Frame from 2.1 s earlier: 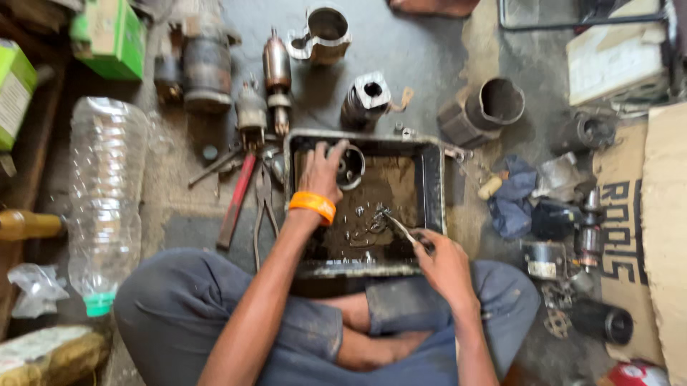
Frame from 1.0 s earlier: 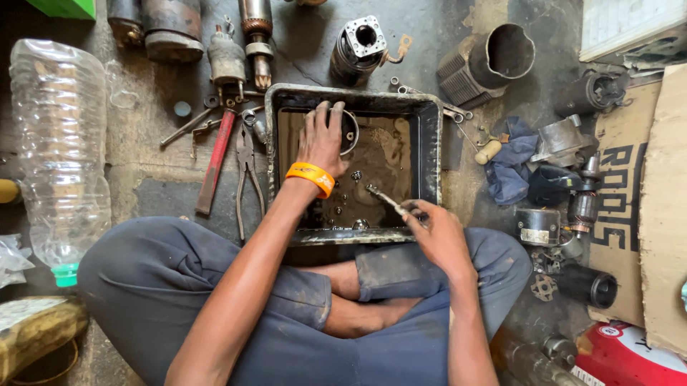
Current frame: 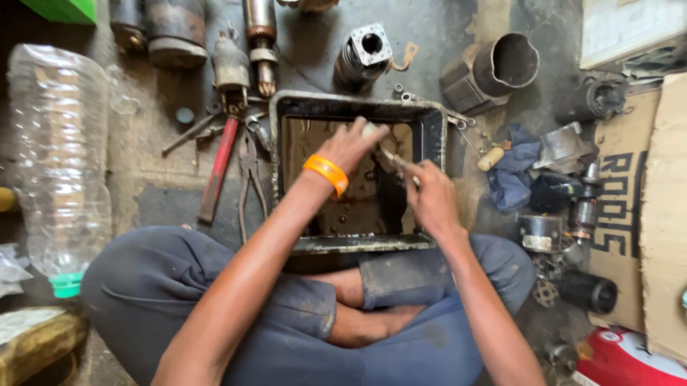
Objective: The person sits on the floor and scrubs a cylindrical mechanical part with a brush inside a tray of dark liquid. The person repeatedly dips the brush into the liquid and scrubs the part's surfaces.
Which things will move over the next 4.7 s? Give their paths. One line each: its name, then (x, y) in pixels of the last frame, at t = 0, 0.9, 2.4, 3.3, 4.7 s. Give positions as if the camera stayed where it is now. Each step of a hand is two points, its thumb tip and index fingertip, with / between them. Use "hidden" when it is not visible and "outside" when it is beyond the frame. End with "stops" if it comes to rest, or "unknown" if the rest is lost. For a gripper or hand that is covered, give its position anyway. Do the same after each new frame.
small cleaning brush: (399, 166) (395, 156) (384, 178) (389, 168) (380, 174)
left hand: (352, 148)/(388, 120) (354, 165)/(383, 114) (341, 162)/(372, 118) stops
right hand: (404, 175)/(394, 161) (399, 178)/(395, 178) (393, 185)/(385, 175) (396, 183)/(388, 170) (396, 186)/(387, 178)

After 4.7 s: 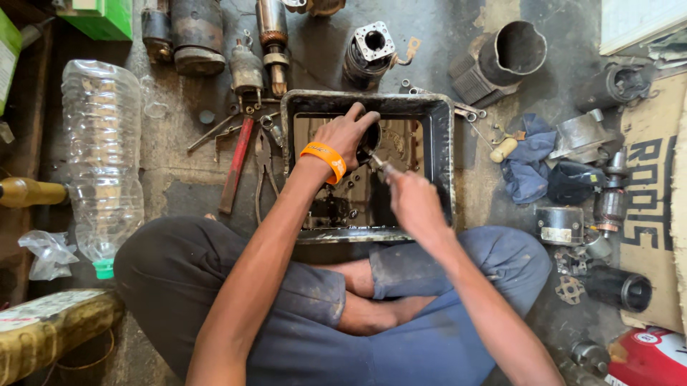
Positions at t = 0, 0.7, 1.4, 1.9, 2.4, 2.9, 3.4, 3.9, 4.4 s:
small cleaning brush: (383, 166) (381, 161) (381, 168) (380, 168) (391, 159) (386, 167) (388, 167) (395, 205) (410, 170)
left hand: (349, 158)/(376, 116) (351, 158)/(372, 114) (358, 149)/(376, 111) (354, 162)/(375, 114) (350, 157)/(380, 117) (351, 161)/(378, 118) (349, 157)/(382, 114) (368, 168)/(376, 110) (357, 159)/(384, 114)
right hand: (398, 177)/(391, 170) (397, 184)/(389, 179) (389, 182)/(382, 178) (393, 184)/(384, 172) (405, 179)/(398, 169) (398, 181)/(391, 170) (396, 180)/(390, 171) (405, 216)/(398, 205) (420, 187)/(413, 164)

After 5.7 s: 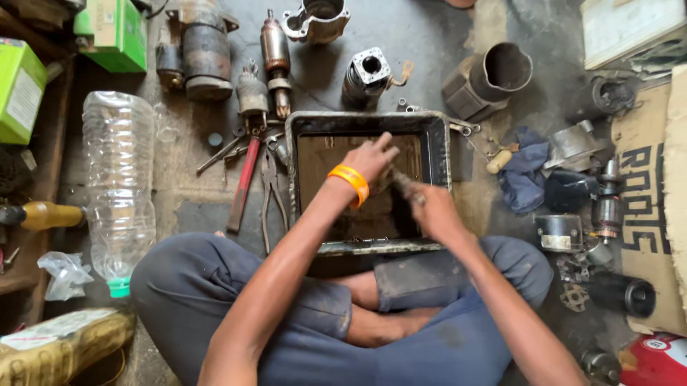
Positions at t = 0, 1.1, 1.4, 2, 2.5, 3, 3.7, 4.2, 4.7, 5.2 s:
round metal end cap: (378, 161) (378, 142) (377, 146) (376, 150) (378, 138) (378, 144) (374, 148) (368, 144) (368, 146) (377, 153)
small cleaning brush: (405, 186) (409, 179) (399, 168) (390, 180) (389, 168) (391, 169) (387, 181) (401, 216) (416, 203) (405, 172)
left hand: (382, 166)/(395, 150) (359, 160)/(388, 123) (362, 166)/(390, 125) (368, 167)/(387, 128) (377, 164)/(382, 116) (375, 152)/(385, 120) (370, 151)/(385, 120) (362, 176)/(374, 120) (360, 175)/(373, 123) (361, 170)/(385, 136)
right hand: (412, 201)/(400, 195) (416, 196)/(411, 183) (408, 187)/(396, 182) (400, 195)/(392, 190) (397, 186)/(392, 176) (394, 180)/(389, 175) (393, 182)/(390, 169) (411, 229)/(404, 216) (422, 212)/(417, 198) (413, 190)/(403, 181)

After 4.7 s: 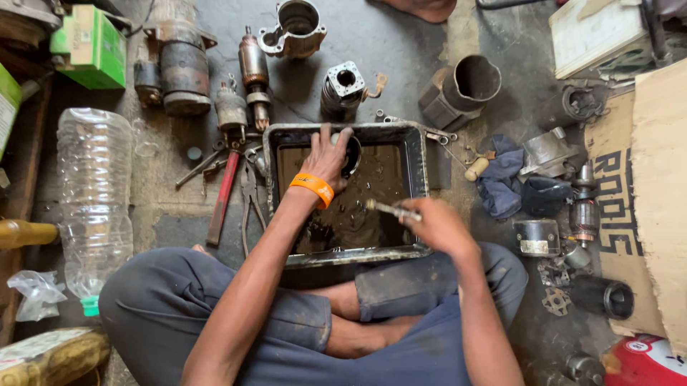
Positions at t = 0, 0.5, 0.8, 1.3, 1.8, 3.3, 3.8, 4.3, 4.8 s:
round metal end cap: (346, 154) (355, 161) (356, 161) (351, 162) (360, 166) (363, 168) (370, 170) stops
small cleaning brush: (394, 210) (383, 179) (376, 182) (379, 188) (373, 201) (371, 204) (389, 187) (382, 205) (383, 207)
left hand: (338, 183)/(349, 131) (340, 178)/(362, 144) (341, 181)/(363, 145) (340, 187)/(361, 140) (351, 166)/(371, 147) (355, 162)/(371, 142) (351, 175)/(379, 152) (356, 173)/(382, 151) (358, 179)/(382, 156)
right hand: (400, 219)/(395, 205) (391, 197)/(381, 188) (383, 203)/(374, 194) (392, 208)/(383, 202) (387, 204)/(376, 194) (381, 209)/(371, 195) (397, 211)/(381, 195) (406, 210)/(390, 191) (399, 211)/(388, 200)

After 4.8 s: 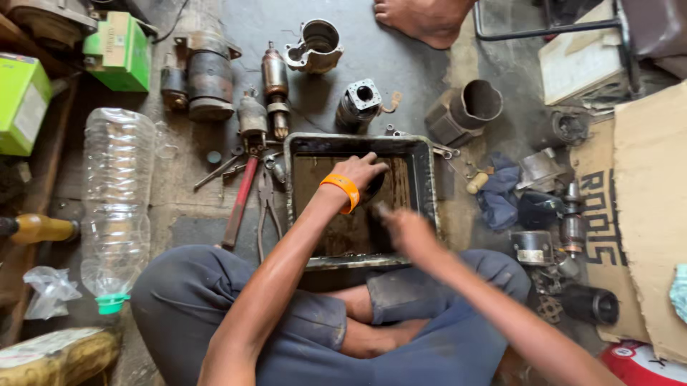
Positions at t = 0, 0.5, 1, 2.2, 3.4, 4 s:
small cleaning brush: (384, 213) (392, 197) (382, 220) (382, 205) (392, 219) (381, 209)
left hand: (362, 186)/(384, 166) (357, 188)/(380, 166) (357, 185)/(381, 165) (357, 184)/(365, 147) (364, 192)/(370, 148) (354, 188)/(379, 154)
right hand: (400, 217)/(389, 207) (396, 221)/(387, 212) (393, 223)/(385, 214) (383, 212)/(381, 201) (398, 226)/(392, 214) (396, 212)/(385, 204)

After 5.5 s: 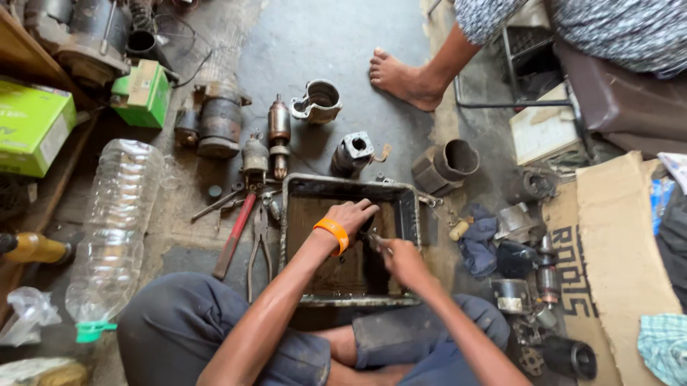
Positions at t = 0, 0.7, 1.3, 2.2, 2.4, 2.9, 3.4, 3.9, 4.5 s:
small cleaning brush: (380, 244) (381, 237) (375, 244) (369, 252) (368, 256) (370, 254) (371, 252) (372, 251) (378, 244)
left hand: (349, 234)/(374, 208) (349, 234)/(369, 210) (351, 235)/(371, 208) (355, 228)/(369, 208) (354, 226)/(371, 209) (354, 228)/(372, 206) (354, 232)/(370, 208) (352, 233)/(370, 206) (358, 224)/(370, 208)

